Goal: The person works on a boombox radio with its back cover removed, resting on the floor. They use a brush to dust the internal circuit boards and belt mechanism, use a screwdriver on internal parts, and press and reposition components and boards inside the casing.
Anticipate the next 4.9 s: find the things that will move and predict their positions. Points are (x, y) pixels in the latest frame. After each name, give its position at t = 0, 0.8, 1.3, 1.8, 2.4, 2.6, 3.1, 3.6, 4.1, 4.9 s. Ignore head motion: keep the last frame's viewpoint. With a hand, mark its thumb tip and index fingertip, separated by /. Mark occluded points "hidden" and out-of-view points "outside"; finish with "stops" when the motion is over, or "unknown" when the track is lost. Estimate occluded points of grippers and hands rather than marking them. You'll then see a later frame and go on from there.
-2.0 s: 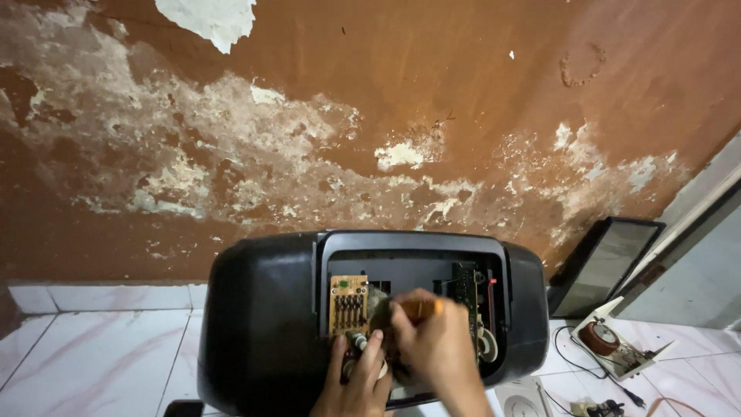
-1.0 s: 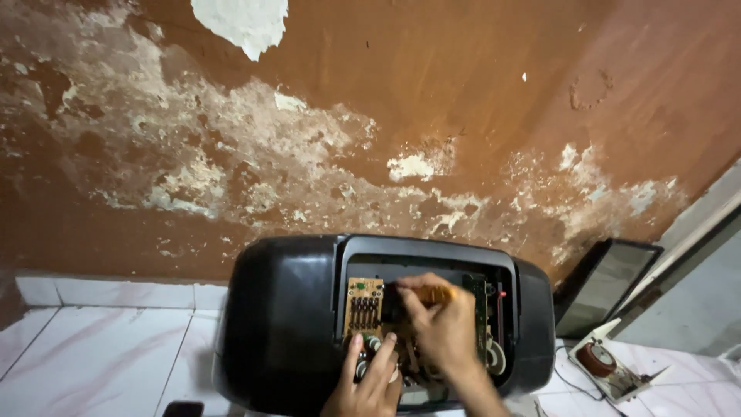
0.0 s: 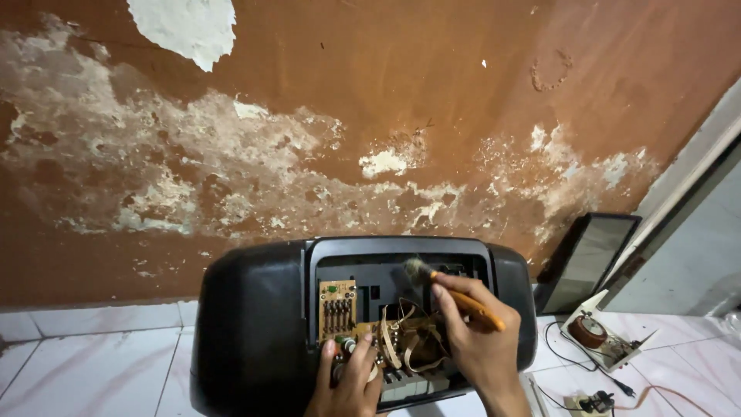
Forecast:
black boombox radio: (365, 328) (367, 328) (365, 316) (367, 311) (378, 321) (382, 320) (382, 324) (394, 334) (401, 349) (416, 367)
orange-handled brush: (454, 295) (465, 291) (517, 338) (459, 386) (464, 412) (464, 409) (466, 410) (479, 410) (478, 397) (472, 390)
left hand: (372, 370)/(375, 368) (374, 374)/(372, 372) (368, 375)/(371, 368) (355, 378)/(359, 351) (376, 403)/(375, 371) (373, 415)/(380, 373) (373, 403)/(380, 378) outside/(386, 373) outside/(391, 383) outside/(392, 387)
right hand: (436, 294)/(436, 278) (451, 297)/(448, 282) (515, 325)/(509, 325) (453, 390)/(448, 369) outside/(455, 390) (456, 416)/(455, 388) outside/(455, 387) (467, 415)/(465, 395) (463, 398)/(466, 390) (467, 401)/(469, 389)

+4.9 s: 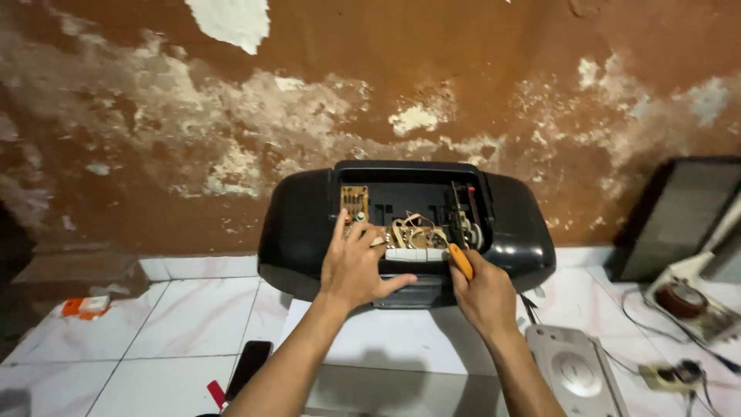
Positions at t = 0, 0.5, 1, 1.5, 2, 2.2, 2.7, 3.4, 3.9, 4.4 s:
orange-handled brush: (460, 259) (454, 257) (463, 253) (457, 228) (445, 119) (395, 154) (408, 161) (408, 162) (405, 167) (406, 169)
left hand: (417, 280)/(385, 249) (409, 274)/(384, 243) (369, 188)/(361, 184) (370, 182)/(358, 173) (372, 186)/(367, 186) (369, 184)/(369, 182) (374, 195)/(376, 188) (376, 197)/(381, 192) (376, 197)/(379, 190) (375, 194)/(374, 189)
right hand: (453, 267)/(458, 261) (457, 269)/(458, 257) (457, 261)/(462, 259) (455, 236)/(462, 236) (431, 132)/(418, 137) (387, 163)/(386, 157) (407, 169)/(414, 166) (410, 171)/(418, 168) stops

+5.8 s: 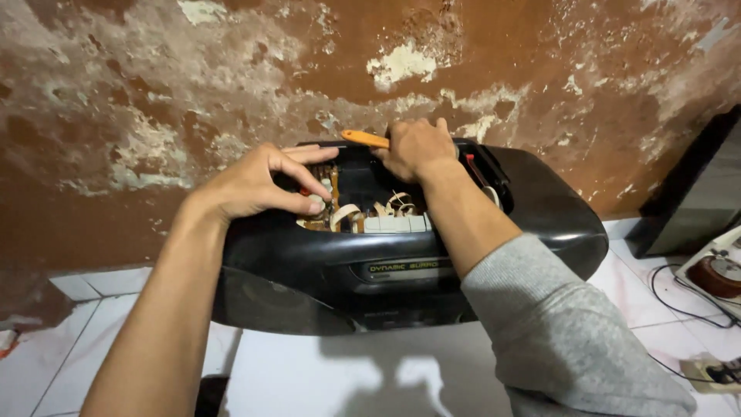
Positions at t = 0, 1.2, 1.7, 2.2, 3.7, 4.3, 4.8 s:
left hand: (320, 218)/(331, 197) (317, 168)/(321, 146) (330, 174)/(323, 155) (319, 175)/(313, 153) (313, 185)/(314, 174) (309, 189)/(308, 182) (311, 191)/(307, 181)

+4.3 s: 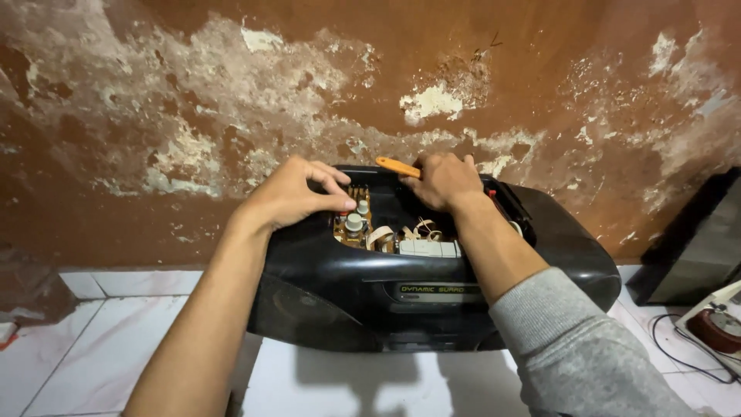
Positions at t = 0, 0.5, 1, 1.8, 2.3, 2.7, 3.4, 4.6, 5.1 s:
black boombox radio: (428, 261) (431, 256) (432, 257) (430, 262) (414, 262) stops

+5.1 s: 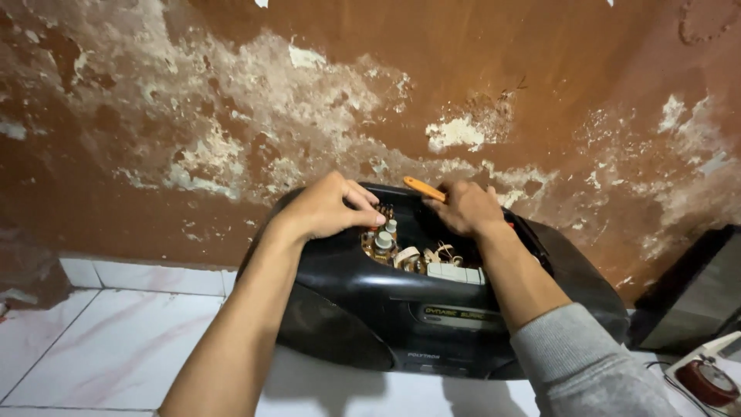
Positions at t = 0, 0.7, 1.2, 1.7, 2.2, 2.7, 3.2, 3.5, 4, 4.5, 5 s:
black boombox radio: (432, 283) (428, 289) (429, 285) (426, 287) (425, 285) (426, 288) (426, 287) (424, 289) (424, 285) (430, 287) (444, 293)
left hand: (379, 227)/(377, 220) (378, 229)/(376, 223) (374, 229)/(378, 223) (376, 224)/(377, 221) (374, 228)/(375, 223) (374, 230)/(374, 222) (375, 232)/(372, 222) (376, 233)/(369, 223) (378, 234)/(367, 226) (389, 230)/(391, 223) (392, 230)/(399, 222)

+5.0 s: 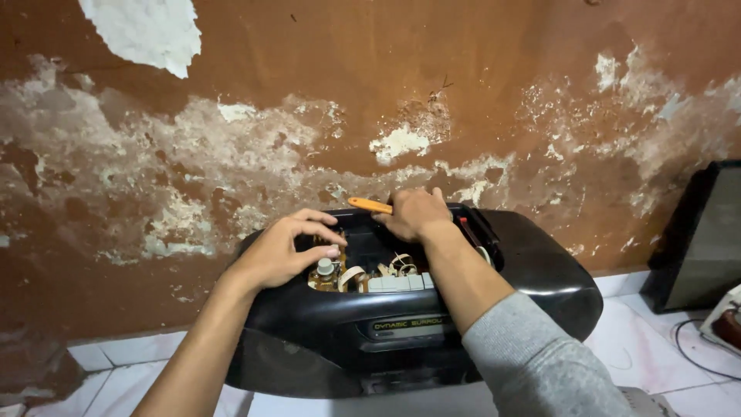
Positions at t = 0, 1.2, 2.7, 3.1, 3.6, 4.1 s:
black boombox radio: (409, 301) (410, 295) (393, 306) (384, 310) (389, 307) (396, 300)
left hand: (335, 253)/(342, 243) (333, 248)/(340, 242) (434, 324)/(401, 290) (437, 329)/(402, 293) (440, 330)/(399, 298) (421, 336)/(408, 304)

